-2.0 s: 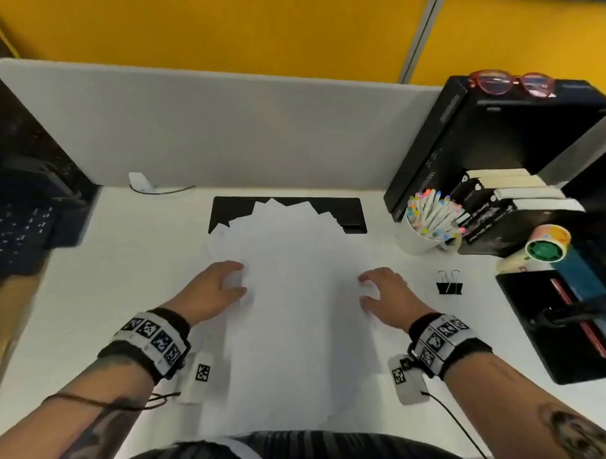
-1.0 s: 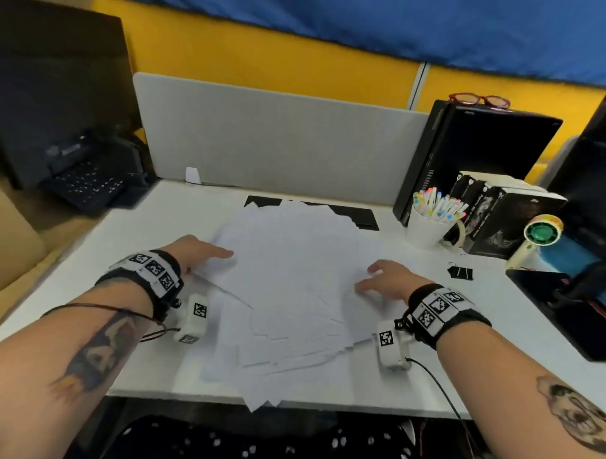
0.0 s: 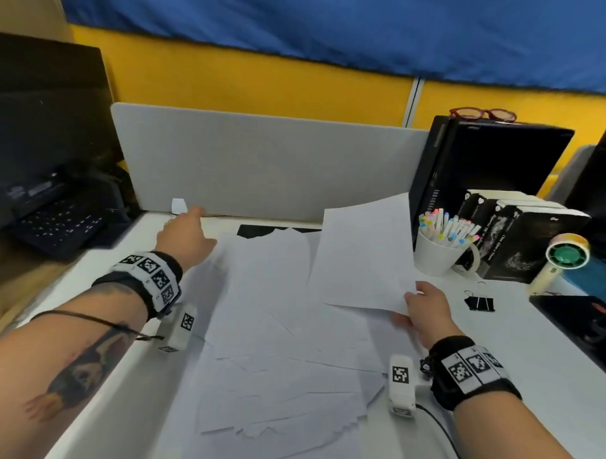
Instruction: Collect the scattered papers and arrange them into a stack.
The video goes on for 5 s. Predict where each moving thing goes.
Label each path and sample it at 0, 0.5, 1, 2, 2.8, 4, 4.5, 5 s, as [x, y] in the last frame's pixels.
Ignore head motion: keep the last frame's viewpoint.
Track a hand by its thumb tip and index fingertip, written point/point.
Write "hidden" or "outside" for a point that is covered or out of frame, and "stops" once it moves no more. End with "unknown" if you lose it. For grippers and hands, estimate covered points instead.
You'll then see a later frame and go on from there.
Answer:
stack of white paper sheets: [360, 257] [324, 275] [324, 251] [368, 258] [367, 305] [337, 271] [353, 271] [367, 254]
left hand: [211, 239]/[204, 216] [261, 248]/[248, 253] [302, 234]/[298, 219] [335, 305]/[316, 262] [278, 262]/[297, 261] [308, 252]/[302, 244] [326, 244]/[326, 224] [341, 228]/[336, 202]
right hand: [407, 300]/[400, 288] [390, 300]/[382, 293] [376, 272]/[401, 246] [392, 274]/[393, 258] [421, 305]/[419, 298] [408, 269]/[410, 247] [459, 216]/[451, 197] [401, 264]/[403, 236]

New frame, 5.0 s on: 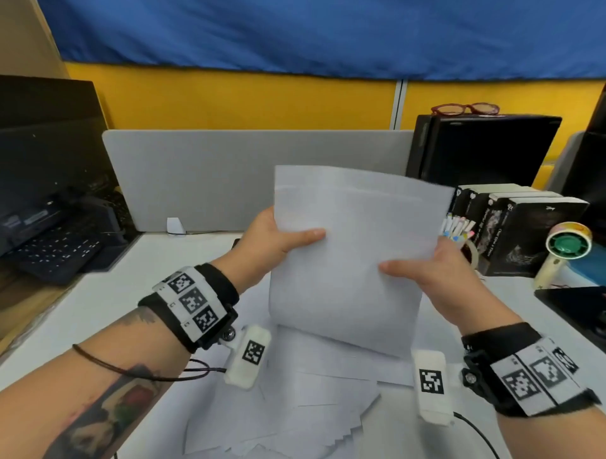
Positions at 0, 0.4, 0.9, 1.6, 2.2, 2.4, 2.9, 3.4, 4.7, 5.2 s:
stack of white paper sheets: [350, 257] [420, 274] [396, 303] [422, 253] [365, 274] [367, 285] [360, 276] [366, 244] [389, 276] [357, 308]
left hand: [320, 232]/[315, 208] [319, 357]/[312, 294] [316, 364]/[302, 309] [315, 364]/[295, 307] [301, 324]/[308, 273] [292, 299]/[319, 270] [360, 338]/[356, 291] [318, 222]/[307, 197] [283, 230]/[309, 227] [306, 360]/[331, 319]
right hand: [386, 265]/[386, 236] [487, 249]/[473, 238] [443, 268]/[444, 257] [473, 273]/[456, 258] [394, 299]/[396, 291] [408, 309]/[402, 301] [388, 301]/[388, 287] [391, 255]/[401, 228] [427, 271]/[429, 255] [393, 307]/[391, 291]

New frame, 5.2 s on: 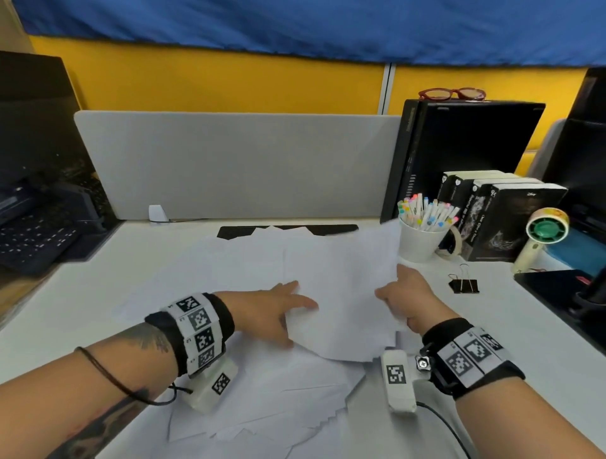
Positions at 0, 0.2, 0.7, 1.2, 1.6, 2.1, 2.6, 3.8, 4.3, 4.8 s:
stack of white paper sheets: [343, 293] [375, 233] [407, 216] [430, 198] [351, 247] [328, 305] [325, 252] [408, 226] [412, 222] [331, 298]
left hand: [292, 346]/[318, 305] [292, 366]/[308, 286] [284, 340]/[308, 305] [274, 271]/[282, 277] [305, 255]/[310, 234] [329, 284]/[309, 268] [292, 241]/[293, 233] [327, 364]/[308, 311] [274, 257]/[283, 236] [351, 317]/[354, 296]
right hand: [379, 292]/[377, 277] [407, 253]/[408, 229] [429, 241]/[439, 220] [444, 237]/[462, 215] [391, 254]/[390, 232] [356, 308]/[363, 284] [358, 253]/[365, 231] [430, 247]/[435, 232] [429, 243]/[436, 223] [346, 273]/[347, 267]

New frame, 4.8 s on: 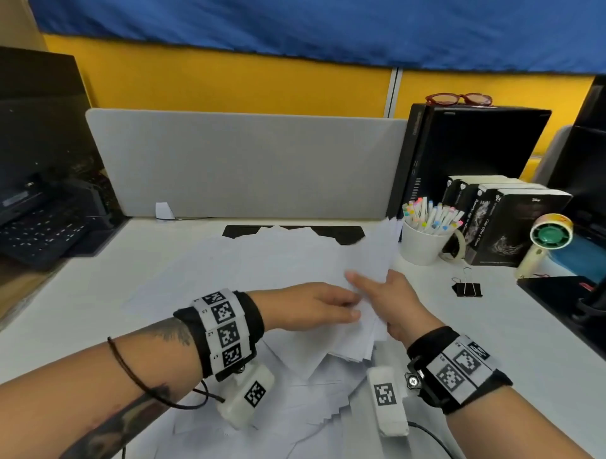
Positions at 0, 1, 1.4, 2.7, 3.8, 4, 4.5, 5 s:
stack of white paper sheets: [336, 298] [436, 221] [436, 227] [320, 316] [321, 319] [315, 335] [311, 322] [295, 305]
left hand: [356, 317]/[358, 297] [295, 298]/[320, 295] [338, 314]/[314, 307] [337, 375]/[339, 355] [259, 304]/[267, 286] [269, 299]/[266, 303] [255, 309]/[260, 293] [237, 298]/[234, 293]
right hand: [351, 273]/[353, 268] [464, 245]/[469, 221] [466, 245]/[472, 218] [370, 300]/[367, 300] [392, 278]/[389, 256] [389, 271]/[378, 275] [398, 258]/[381, 269] [410, 245]/[418, 242]

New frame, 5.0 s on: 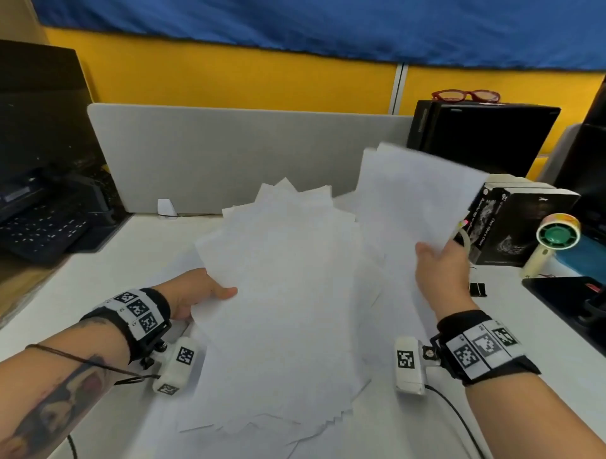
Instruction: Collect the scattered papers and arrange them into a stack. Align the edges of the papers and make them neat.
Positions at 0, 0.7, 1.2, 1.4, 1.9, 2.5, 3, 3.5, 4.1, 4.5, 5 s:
stack of white paper sheets: [298, 303] [413, 139] [278, 326] [285, 326] [294, 328] [293, 294] [291, 232] [276, 186] [291, 193] [287, 189] [284, 189]
left hand: [239, 296]/[236, 290] [229, 294]/[217, 297] [218, 257]/[219, 288] [203, 249]/[231, 286] [220, 331]/[243, 304] [265, 268]/[256, 258] [239, 225]/[239, 201] [236, 210]/[234, 187] [252, 237]/[247, 212] [234, 204]/[230, 166] [242, 198]/[233, 171]
right hand: [415, 244]/[423, 241] [459, 183]/[481, 178] [347, 288]/[345, 285] [357, 293]/[358, 287] [366, 290]/[370, 288] [344, 260]/[370, 258] [339, 230]/[343, 207] [336, 217]/[343, 188] [352, 209]/[356, 185] [353, 195]/[357, 161] [341, 193]/[351, 173]

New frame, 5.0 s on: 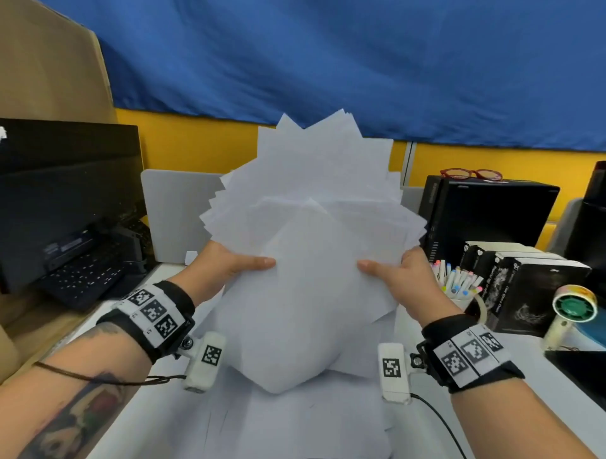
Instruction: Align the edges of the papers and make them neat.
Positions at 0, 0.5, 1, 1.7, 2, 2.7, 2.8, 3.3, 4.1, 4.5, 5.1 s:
stack of white paper sheets: [311, 256] [303, 251] [292, 239] [291, 243] [296, 248] [299, 252] [299, 246] [297, 265] [297, 274] [300, 279] [300, 285]
left hand: [276, 265]/[266, 237] [250, 243]/[234, 247] [235, 237]/[213, 250] [240, 249]/[234, 254] [248, 253]/[240, 249] [250, 254]/[240, 237] [244, 248]/[235, 234] [254, 275]/[257, 258] [245, 281]/[245, 253] [242, 284]/[242, 253] [240, 282]/[241, 257]
right hand: [361, 261]/[370, 244] [387, 238]/[370, 243] [348, 298]/[375, 259] [367, 220]/[386, 217] [344, 266]/[354, 242] [358, 261]/[357, 242] [360, 259]/[357, 243] [358, 242]/[358, 230] [369, 224]/[366, 203] [369, 236]/[375, 234] [396, 253]/[394, 257]

